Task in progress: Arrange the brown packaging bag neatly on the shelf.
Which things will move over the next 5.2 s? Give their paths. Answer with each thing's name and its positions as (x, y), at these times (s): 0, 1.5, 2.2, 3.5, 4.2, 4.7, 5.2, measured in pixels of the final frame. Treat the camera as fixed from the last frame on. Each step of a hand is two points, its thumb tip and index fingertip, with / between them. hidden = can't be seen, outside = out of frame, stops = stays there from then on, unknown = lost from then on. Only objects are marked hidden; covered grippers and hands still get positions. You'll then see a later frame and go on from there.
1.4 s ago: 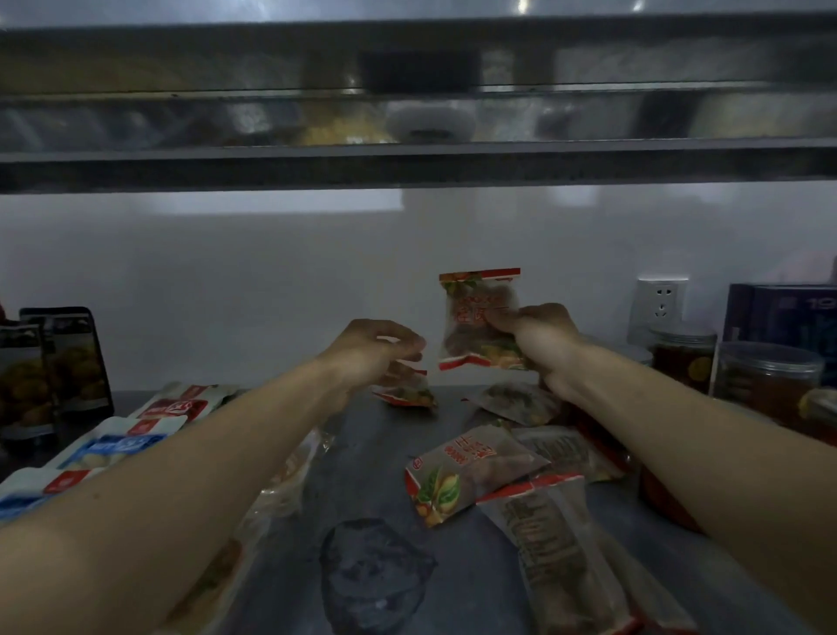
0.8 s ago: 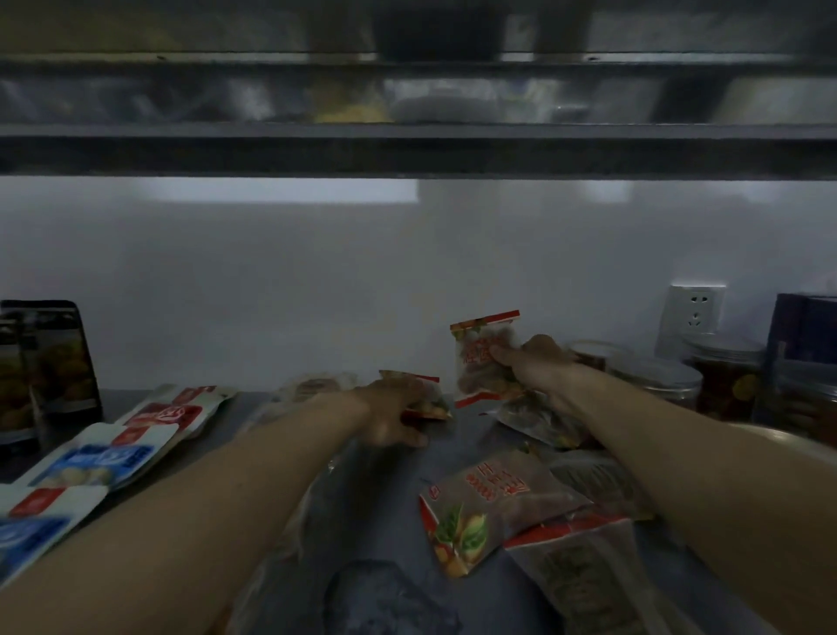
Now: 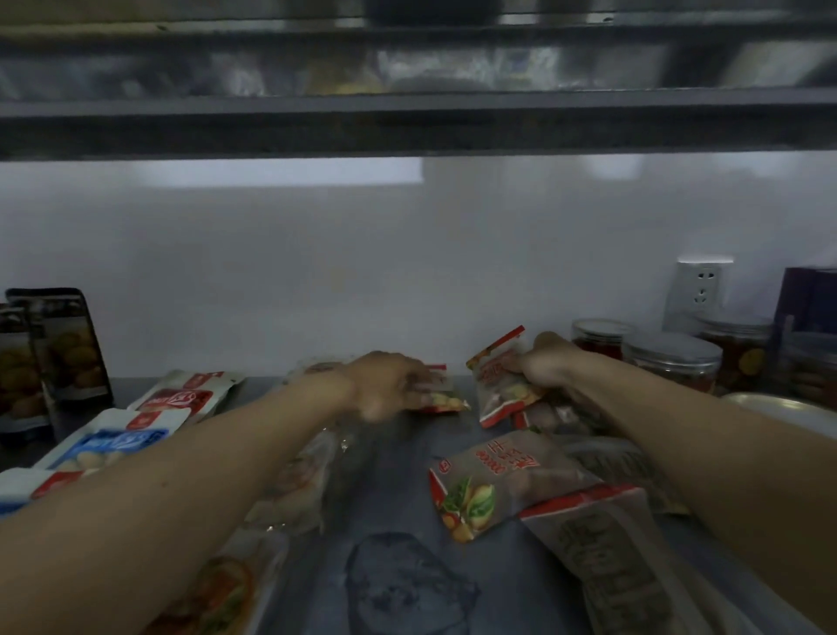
brown snack bag with red edges: (433, 390) (454, 392) hidden hidden (447, 392) stops
brown snack bag with red edges: (507, 479) (507, 479) (499, 473) (487, 427) (453, 471) (445, 458) (451, 472)
brown snack bag with red edges: (556, 416) (556, 416) hidden hidden hidden hidden (560, 436)
left hand: (435, 394)/(435, 369) (465, 396)/(463, 359) (517, 497)/(507, 443) (482, 379)/(477, 405) (436, 457)/(429, 412) (423, 443)/(421, 403) (467, 425)/(460, 361)
right hand: (503, 360)/(515, 371) (489, 345)/(507, 340) (491, 460)/(519, 450) (494, 396)/(502, 407) (454, 441)/(477, 441) (452, 429)/(475, 443) (544, 463)/(551, 417)

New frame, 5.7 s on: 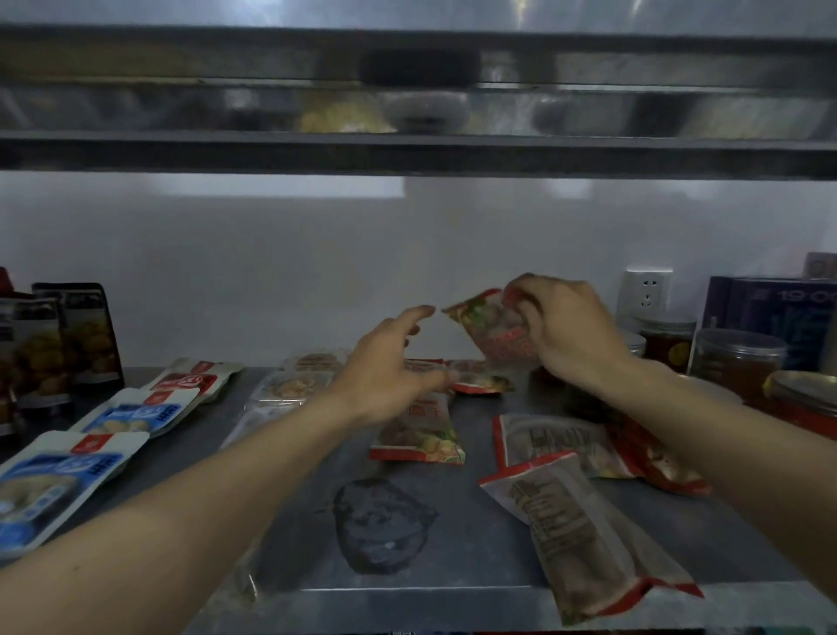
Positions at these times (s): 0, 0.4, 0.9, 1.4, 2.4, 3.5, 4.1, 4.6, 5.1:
brown snack bag with red edges: (418, 429) (418, 429) (418, 429) (423, 420) (421, 424) (471, 495) stops
brown snack bag with red edges: (498, 327) (470, 318) (478, 341) (483, 398) (485, 421) (504, 426) stops
brown snack bag with red edges: (579, 537) (579, 537) (579, 537) (579, 537) (579, 537) (578, 537) (566, 432) (561, 463) (459, 486)
left hand: (460, 366)/(436, 298) (476, 338)/(467, 306) (468, 324)/(477, 351) (437, 451)/(430, 388) (458, 452)/(462, 395) (576, 563)/(586, 464) (562, 451)/(555, 430) (550, 449)/(521, 429) (447, 476)/(424, 448)
right hand: (520, 299)/(507, 292) (481, 315)/(485, 301) (479, 330)/(494, 315) (483, 371)/(499, 386) (486, 399)/(521, 412) (554, 454)/(541, 478) (604, 453)/(569, 410) (591, 474)/(547, 436) (460, 433)/(453, 431)

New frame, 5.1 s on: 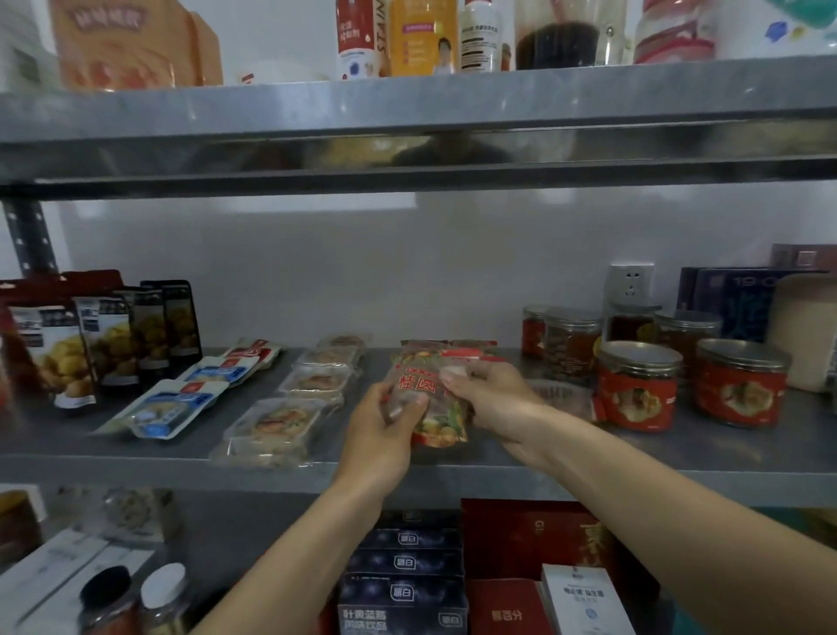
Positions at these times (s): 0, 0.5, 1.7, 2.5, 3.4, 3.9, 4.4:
brown snack bag with red edges: (432, 397) (418, 422) (419, 429) (422, 425) stops
brown snack bag with red edges: (565, 399) (565, 399) (535, 402) (550, 370) (498, 399) (487, 421) (496, 426)
left hand: (424, 390)/(412, 377) (413, 373)/(391, 363) (458, 392)/(441, 351) (541, 371)/(551, 374) (416, 358)/(422, 356) (428, 390)/(428, 386) (432, 393)/(432, 391)
right hand: (438, 370)/(435, 372) (423, 390)/(426, 390) (520, 411)/(526, 380) (580, 348)/(554, 356) (504, 378)/(535, 352) (471, 401)/(492, 376) (465, 400)/(466, 371)

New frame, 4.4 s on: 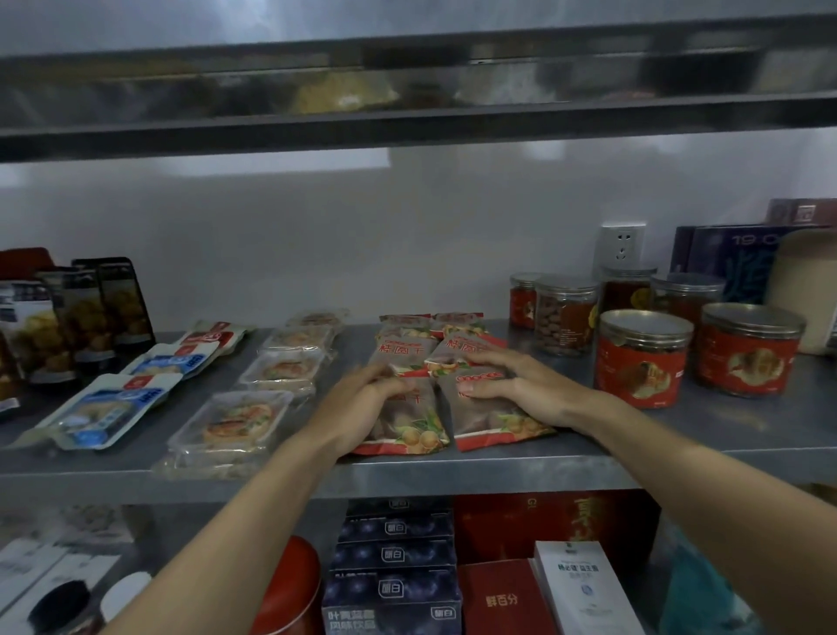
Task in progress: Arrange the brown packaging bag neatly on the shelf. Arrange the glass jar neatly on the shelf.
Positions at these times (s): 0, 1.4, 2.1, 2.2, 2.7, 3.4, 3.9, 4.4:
brown snack bag with red edges: (399, 415) (418, 393) stops
brown snack bag with red edges: (488, 407) (471, 417) stops
red-labelled jar with gold emblem: (524, 300) (524, 300) (524, 300) (524, 300) (532, 294) (543, 295) (552, 290) (597, 273)
brown-labelled jar with yellow sticker: (566, 316) (566, 316) (566, 316) (566, 316) (575, 311) (612, 302) (618, 298) (672, 314)
left hand: (417, 378)/(416, 376) (483, 358)/(464, 304) (541, 290)/(530, 252) (539, 280)/(528, 248) (529, 285)/(528, 263) (541, 288)/(536, 275) (540, 284)/(536, 260) (594, 296)/(593, 272)
right hand: (454, 385)/(453, 350) (521, 371)/(523, 296) (559, 273)/(569, 243) (551, 272)/(562, 242) (569, 312)/(549, 277) (608, 310)/(597, 283) (608, 308)/(592, 259) (626, 281)/(615, 252)

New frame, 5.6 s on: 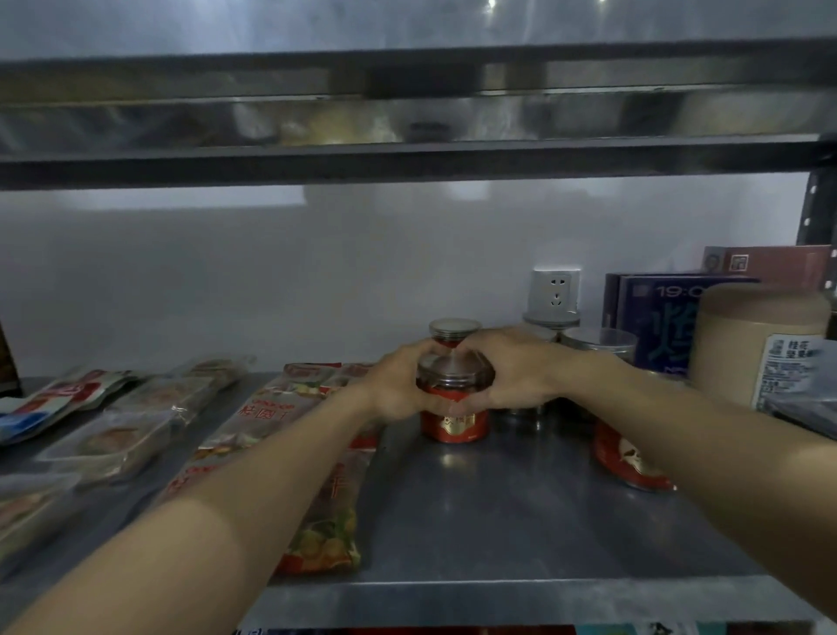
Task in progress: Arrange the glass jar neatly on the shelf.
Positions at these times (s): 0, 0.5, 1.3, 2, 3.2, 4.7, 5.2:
red-labelled jar with gold emblem: (454, 397) (464, 388) (469, 383) (467, 381) (479, 370) stops
red-labelled jar with gold emblem: (638, 445) (638, 445) (638, 445) (638, 445) (526, 434) (502, 442) (502, 445)
left hand: (461, 411)/(458, 360) (469, 401)/(463, 347) (475, 395)/(462, 340) (473, 395)/(465, 332) (556, 474)/(511, 400) (524, 480)/(478, 404) (525, 481)/(474, 402)
right hand: (446, 413)/(450, 372) (492, 411)/(460, 345) (483, 390)/(472, 343) (488, 400)/(470, 345) (524, 441)/(547, 377) (515, 444)/(532, 387) (518, 443)/(531, 388)

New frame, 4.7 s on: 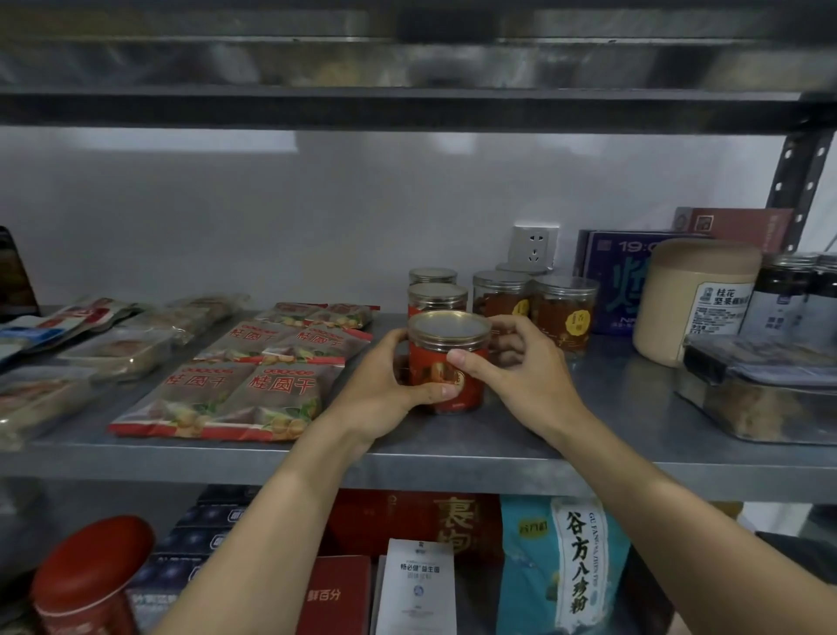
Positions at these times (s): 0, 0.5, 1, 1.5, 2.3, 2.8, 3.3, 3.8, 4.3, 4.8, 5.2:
brown-labelled jar with yellow sticker: (502, 301) (502, 301) (502, 301) (502, 301) (503, 312) (513, 317) (524, 265) (525, 295) (533, 321) (538, 322) (540, 322)
brown-labelled jar with yellow sticker: (562, 316) (562, 316) (562, 316) (562, 316) (574, 317) (605, 325) stops
left hand: (459, 386)/(432, 329) (460, 387)/(428, 327) (478, 347)/(438, 275) (491, 273)/(475, 238) (523, 295)/(510, 261) (529, 300)/(525, 255) (538, 238)/(520, 191) (536, 274)/(525, 237) (543, 308)/(541, 273) (542, 299)/(539, 261) (516, 269)/(517, 248)
right hand: (452, 355)/(479, 315) (453, 353)/(478, 316) (509, 276)/(532, 263) (509, 272)/(535, 244) (543, 307)/(556, 276) (564, 315)/(574, 270) (513, 263)/(527, 223) (520, 286)/(527, 241) (537, 321)/(538, 284) (547, 301)/(547, 295) (533, 261)/(528, 249)

